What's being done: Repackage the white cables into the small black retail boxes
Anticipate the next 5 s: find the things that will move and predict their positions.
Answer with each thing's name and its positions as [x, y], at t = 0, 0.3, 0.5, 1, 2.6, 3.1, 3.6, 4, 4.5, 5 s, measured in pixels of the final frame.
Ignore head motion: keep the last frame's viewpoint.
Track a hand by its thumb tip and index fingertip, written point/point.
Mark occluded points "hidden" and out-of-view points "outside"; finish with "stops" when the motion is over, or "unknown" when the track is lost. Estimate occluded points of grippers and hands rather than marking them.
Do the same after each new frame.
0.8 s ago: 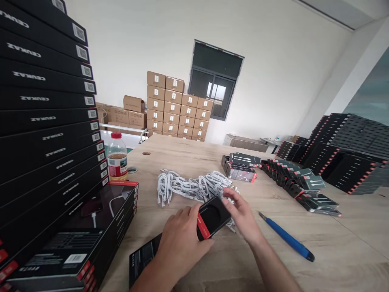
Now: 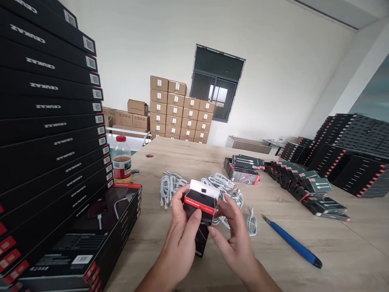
small black retail box: [200, 221] [209, 227] [208, 230] [210, 234] [88, 222] stops
pile of white cables: [204, 189] [204, 189] [204, 189] [204, 189] [204, 189] [204, 189] [204, 189] [200, 194] [192, 184] [193, 186]
left hand: [193, 207]/[188, 187] [200, 212]/[205, 202] [199, 214]/[207, 208] [204, 218]/[216, 212] unknown
right hand: [212, 228]/[226, 197] [222, 220]/[219, 205] [225, 219]/[222, 208] [228, 221]/[224, 213] [112, 220]/[123, 201] outside/[83, 239] [205, 219]/[206, 200] [221, 220]/[230, 201] [199, 188]/[210, 176] [231, 177]/[232, 170]

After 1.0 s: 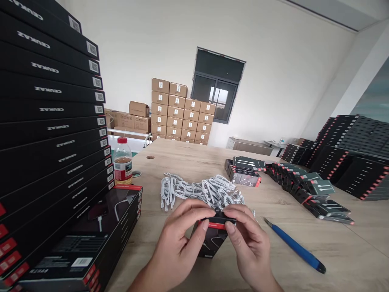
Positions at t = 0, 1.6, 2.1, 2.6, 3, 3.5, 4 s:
small black retail box: [211, 237] [89, 224] stops
pile of white cables: [204, 191] [204, 191] [204, 191] [204, 191] [201, 195] [192, 186] [194, 188]
right hand: [229, 224]/[225, 216] [112, 222]/[123, 203] outside/[83, 241] [206, 221]/[207, 202] [222, 222]/[231, 203] [200, 190]/[211, 177] [232, 178]/[233, 172]

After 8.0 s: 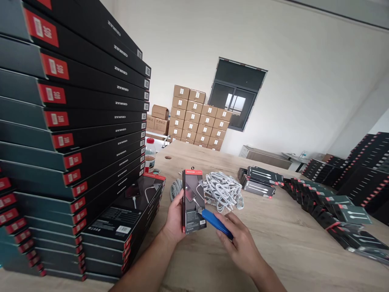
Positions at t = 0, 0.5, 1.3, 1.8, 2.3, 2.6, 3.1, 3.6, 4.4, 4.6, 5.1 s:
small black retail box: [194, 201] [194, 201] [205, 216] [211, 232] [199, 204] [194, 200] [196, 199] [206, 206] [211, 214] [215, 218] [199, 221]
blue utility knife: [216, 222] [215, 223] [220, 212] [227, 212] [224, 213] [214, 217] [211, 224] [217, 220] [227, 214] [244, 211] [241, 235]
left hand: [185, 190]/[200, 191] [186, 190]/[200, 191] [201, 195]/[213, 213] [209, 202]/[217, 226] [197, 191]/[203, 193] [194, 190]/[202, 191] [203, 205]/[196, 189] [213, 216]/[211, 204] [218, 228]/[221, 213] [221, 230]/[226, 215] [199, 196]/[208, 202]
right hand: [220, 230]/[212, 212] [220, 230]/[212, 213] [224, 220]/[221, 205] [228, 217]/[227, 201] [226, 218]/[225, 204] [217, 225]/[214, 211] [212, 229]/[208, 218] unknown

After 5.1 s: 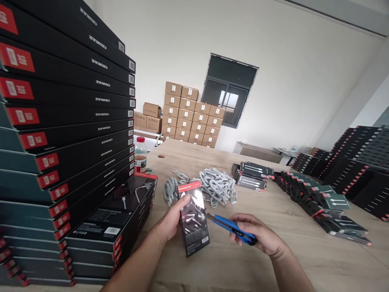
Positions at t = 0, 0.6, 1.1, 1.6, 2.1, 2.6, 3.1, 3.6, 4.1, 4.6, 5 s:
small black retail box: [194, 218] [202, 225] [197, 219] [200, 221] [198, 218] [185, 210] [186, 209] [192, 213] [210, 208] [220, 200] [220, 199]
blue utility knife: [232, 229] [223, 238] [211, 243] [210, 245] [209, 245] [196, 273] [253, 211] [263, 221] [275, 233] stops
clear plastic wrap: hidden hidden hidden hidden hidden [183, 240] [181, 242] [185, 242] [194, 233] [208, 220] [205, 215]
left hand: [192, 193]/[201, 199] [204, 216]/[213, 211] [199, 198]/[205, 204] [200, 196]/[205, 204] [197, 193]/[205, 201] [176, 188]/[187, 194] [173, 186]/[188, 191] [180, 187]/[195, 194] [190, 189]/[209, 198] [215, 217]/[209, 223] [210, 215]/[200, 209]
right hand: [237, 224]/[228, 225] [229, 232]/[226, 240] [215, 237]/[216, 248] [215, 239]/[216, 250] [213, 241]/[212, 251] [207, 261]/[205, 270] [254, 213]/[246, 205] [249, 212]/[250, 214] [218, 211]/[214, 218] [227, 205]/[224, 213] [227, 205]/[223, 210]

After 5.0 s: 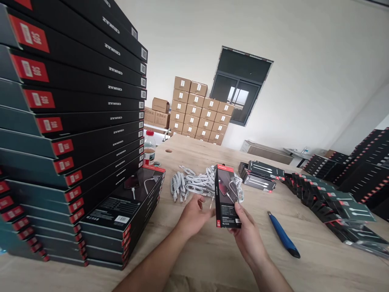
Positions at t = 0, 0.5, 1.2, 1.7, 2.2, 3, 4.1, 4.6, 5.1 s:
small black retail box: [227, 196] [220, 200] [213, 207] [213, 205] [220, 251] [217, 214] [216, 216] [215, 223] [213, 211]
clear plastic wrap: [211, 211] hidden hidden [231, 222] [264, 217] [234, 242] [307, 242] hidden hidden
left hand: [216, 211]/[206, 204] [214, 196]/[217, 206] [214, 200]/[216, 201] [213, 204]/[215, 205] [222, 243]/[223, 237] [221, 207]/[220, 204] [218, 210]/[220, 208] [216, 213]/[216, 211] [215, 203]/[214, 198]
right hand: [234, 203]/[229, 207] [228, 205]/[225, 213] [226, 211]/[226, 218] [232, 208]/[236, 213] [278, 202]/[287, 211] [223, 210]/[223, 217] unknown

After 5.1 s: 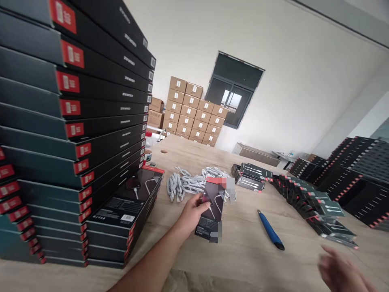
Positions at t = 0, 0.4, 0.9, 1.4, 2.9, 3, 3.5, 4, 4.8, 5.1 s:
small black retail box: [211, 209] [212, 205] [206, 201] [204, 203] [198, 216] [198, 217] [196, 212] [191, 209] [184, 226] [180, 226]
left hand: [214, 202]/[212, 197] [210, 198]/[207, 185] [220, 207]/[210, 181] [211, 215]/[222, 195] [216, 233]/[226, 215] [218, 236]/[225, 215] [215, 227]/[221, 205] [212, 215]/[218, 198] [212, 224]/[212, 199] [209, 228]/[208, 205]

